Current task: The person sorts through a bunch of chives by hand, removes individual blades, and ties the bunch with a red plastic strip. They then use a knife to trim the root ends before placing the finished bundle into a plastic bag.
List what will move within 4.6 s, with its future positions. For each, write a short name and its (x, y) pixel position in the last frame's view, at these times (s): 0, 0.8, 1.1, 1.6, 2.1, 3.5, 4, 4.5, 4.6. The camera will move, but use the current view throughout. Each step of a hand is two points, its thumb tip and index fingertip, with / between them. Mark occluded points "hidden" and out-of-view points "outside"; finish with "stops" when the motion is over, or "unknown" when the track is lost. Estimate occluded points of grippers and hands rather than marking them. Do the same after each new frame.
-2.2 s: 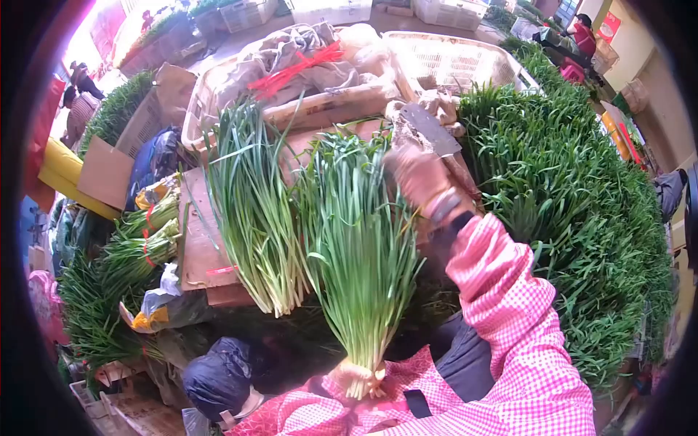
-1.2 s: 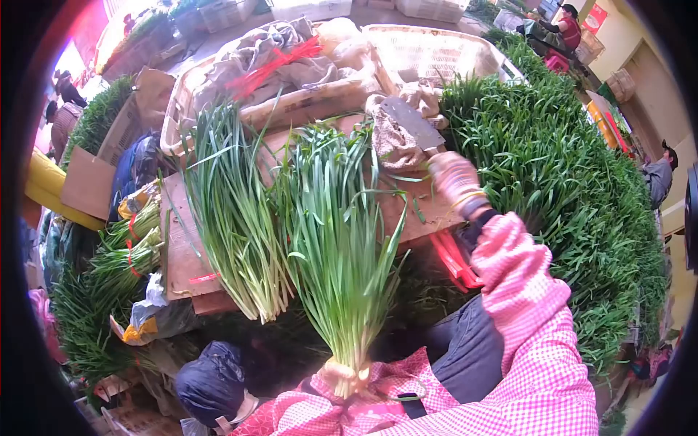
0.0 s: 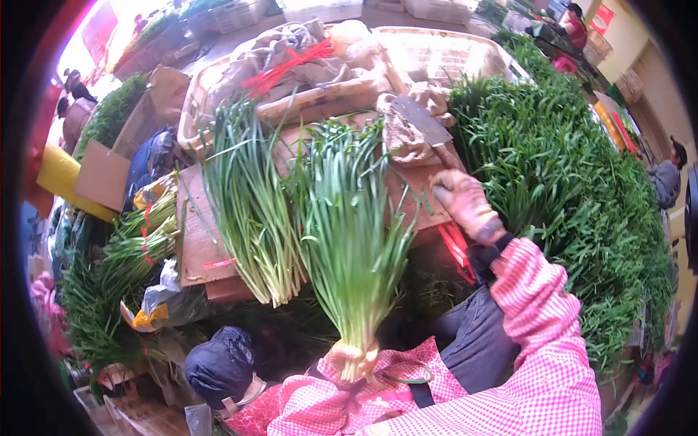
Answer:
large bunch of chives: (351, 242) (353, 236) (354, 236) (357, 238) (359, 238) (360, 241) (366, 243) (385, 271) (386, 269)
thin pale chive stalk: hidden hidden hidden hidden hidden hidden (403, 394) (432, 383) (448, 380)
left hand: (354, 353)/(377, 333) (371, 350)/(380, 333) (377, 350)/(383, 333) (374, 352)/(383, 334) (381, 351)/(381, 335) (377, 351)/(387, 339) (372, 343)/(402, 326) (386, 325)/(422, 310) (392, 323)/(427, 309)
right hand: (432, 191)/(432, 187) (410, 219)/(410, 192) (402, 192)/(396, 162) (394, 220)/(389, 194) (351, 225)/(349, 196) (411, 209)/(410, 177) (418, 310)/(408, 310) (433, 426)/(457, 381) (436, 402)/(446, 373)

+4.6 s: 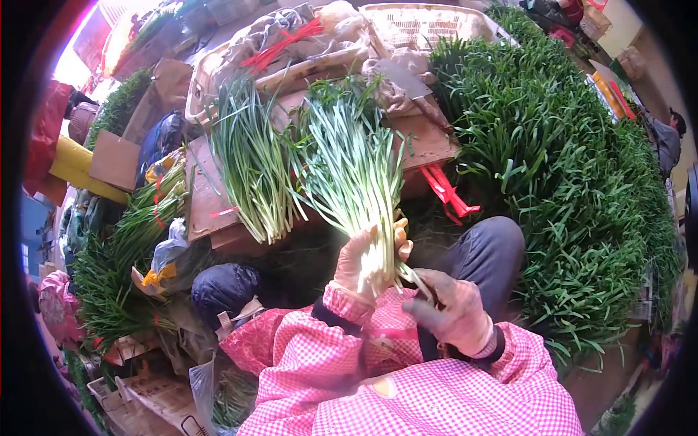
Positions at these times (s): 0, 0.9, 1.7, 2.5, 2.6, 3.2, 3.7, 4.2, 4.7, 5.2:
large bunch of chives: (354, 177) (352, 166) (358, 170) (354, 159) (358, 158) (356, 160) (354, 161) (352, 163) (356, 166) (346, 162)
green chive blade: hidden hidden hidden hidden hidden hidden hidden (426, 181) (462, 221) (486, 247)
thin pale chive stalk: (418, 283) (402, 244) hidden hidden hidden hidden hidden hidden hidden hidden
left hand: (362, 226)/(397, 218) (319, 228)/(374, 212) (340, 236)/(380, 220) (313, 237)/(359, 221) (314, 236)/(362, 219) (320, 235)/(361, 219) (321, 234)/(363, 220) (323, 232)/(360, 224) (343, 237)/(376, 214) (314, 233)/(362, 207)
right hand: (407, 309)/(416, 276) (416, 234)/(412, 206) (445, 288)/(434, 276) (409, 216)/(406, 200) (399, 173)/(401, 156) (382, 202)/(382, 198) (383, 220)/(378, 190) (379, 225)/(374, 211) (390, 272)/(391, 262) (504, 242)/(504, 231)

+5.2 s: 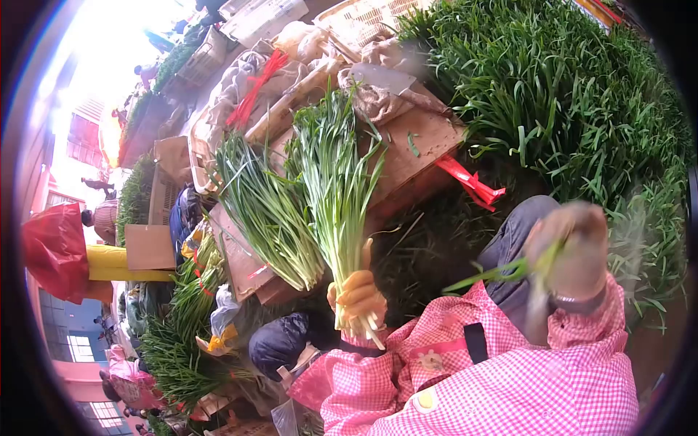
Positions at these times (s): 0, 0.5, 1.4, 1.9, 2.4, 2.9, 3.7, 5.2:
large bunch of chives: (338, 205) (337, 200) (350, 202) (356, 207) (359, 208) (361, 206) (352, 207) (319, 203)
left hand: (330, 287)/(371, 244) (334, 289)/(371, 250) (377, 285)/(393, 256) (397, 276)/(404, 269) (369, 270)/(386, 260) (357, 268)/(376, 253) (369, 281)/(402, 254) (349, 290)/(385, 252)
right hand: (522, 259)/(520, 246) (363, 187)/(368, 192) (389, 227)/(391, 233) (384, 248)/(384, 240) (401, 232)/(395, 238) (398, 235)/(389, 237) (388, 216)/(388, 212) (347, 232)/(352, 227)

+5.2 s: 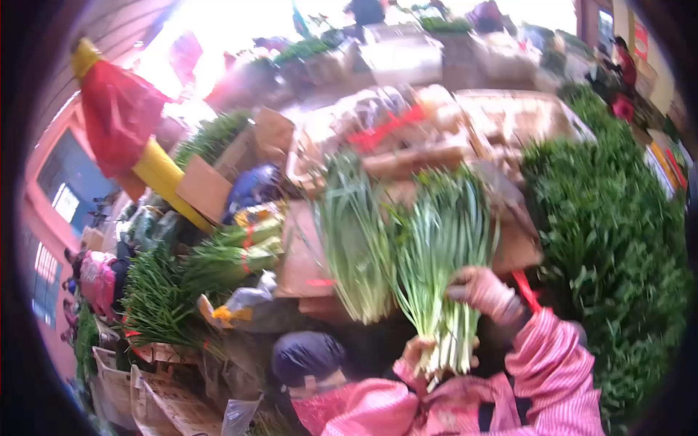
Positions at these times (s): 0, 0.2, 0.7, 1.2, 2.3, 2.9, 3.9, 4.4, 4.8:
large bunch of chives: (442, 262) (449, 275) (446, 284) (430, 273) (440, 284) (441, 282) (437, 275) stops
yellowed chive blade: hidden (456, 291) (463, 290) hidden (461, 293) (458, 295) (446, 270) (468, 242) (503, 296)
thin wilted chive blade: hidden (480, 313) (490, 348) hidden hidden hidden hidden hidden hidden
right hand: (448, 294)/(449, 292) (487, 318)/(484, 314) (528, 344)/(526, 342) (459, 302)/(452, 299) (464, 358)/(467, 344) (487, 316)/(490, 311) (447, 284)/(453, 274) (484, 224)/(485, 223) (523, 303)/(521, 297)

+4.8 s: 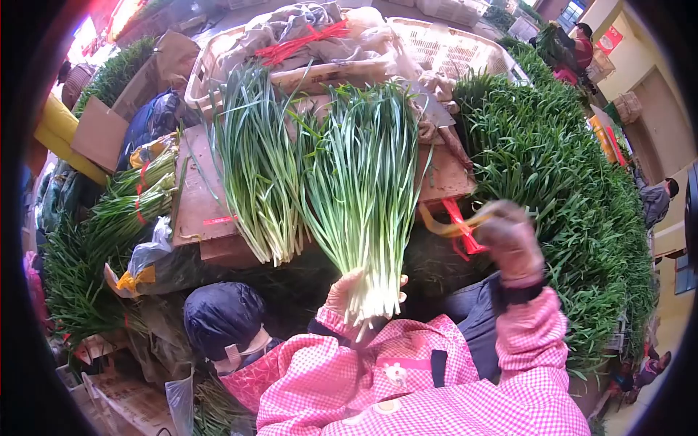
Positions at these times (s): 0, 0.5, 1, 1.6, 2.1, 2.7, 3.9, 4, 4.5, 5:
large bunch of chives: (363, 202) (363, 193) (366, 185) (371, 196) (379, 197) (381, 191) (371, 185) (371, 187) (383, 195) (248, 91)
left hand: (357, 271)/(393, 260) (363, 269)/(387, 270) (364, 260)/(355, 245) (377, 268)/(373, 253) (352, 259)/(363, 258) (399, 276)/(400, 274) (398, 293)/(399, 276) (398, 293)/(400, 276) (414, 291)/(416, 266) (285, 193)/(294, 174)
right hand: (476, 238)/(471, 230) (387, 235)/(377, 240) (370, 242)/(384, 214) (379, 247)/(385, 227) (394, 248)/(399, 231) (394, 242)/(393, 233) (415, 80)/(417, 69) (418, 111)/(415, 101) (428, 250)/(407, 248) (278, 137)/(271, 114)

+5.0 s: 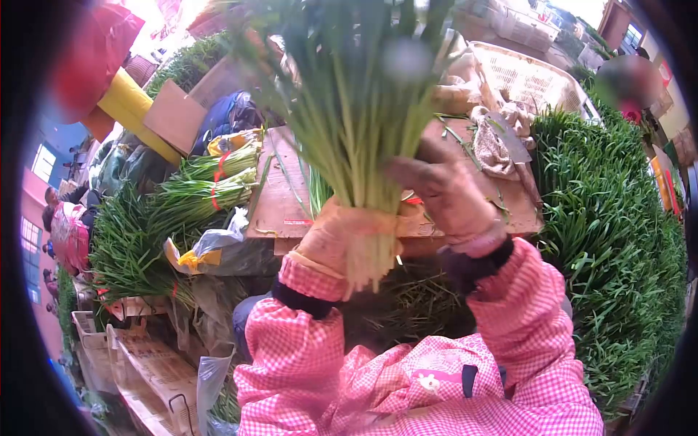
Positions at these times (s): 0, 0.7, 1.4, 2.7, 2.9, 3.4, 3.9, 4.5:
large bunch of chives: (358, 114) (342, 178) (358, 166) (349, 172) stops
red plastic strip: (300, 222) (300, 222) (300, 222) (300, 222) (300, 222) (300, 222) (300, 222) (403, 195)
left hand: (392, 220)/(399, 203) (350, 232)/(355, 230) (337, 232)/(338, 226) (357, 219)/(336, 210) (352, 219)/(339, 209) (359, 223)/(322, 208) (310, 227)/(318, 232) (302, 216)/(304, 215)
right hand: (394, 170)/(384, 145) (362, 208)/(387, 201) (327, 326)/(325, 326) (360, 225)/(384, 224) (368, 225)/(392, 225) (371, 224)/(385, 227) (426, 201)/(423, 198) (425, 196)/(423, 189)

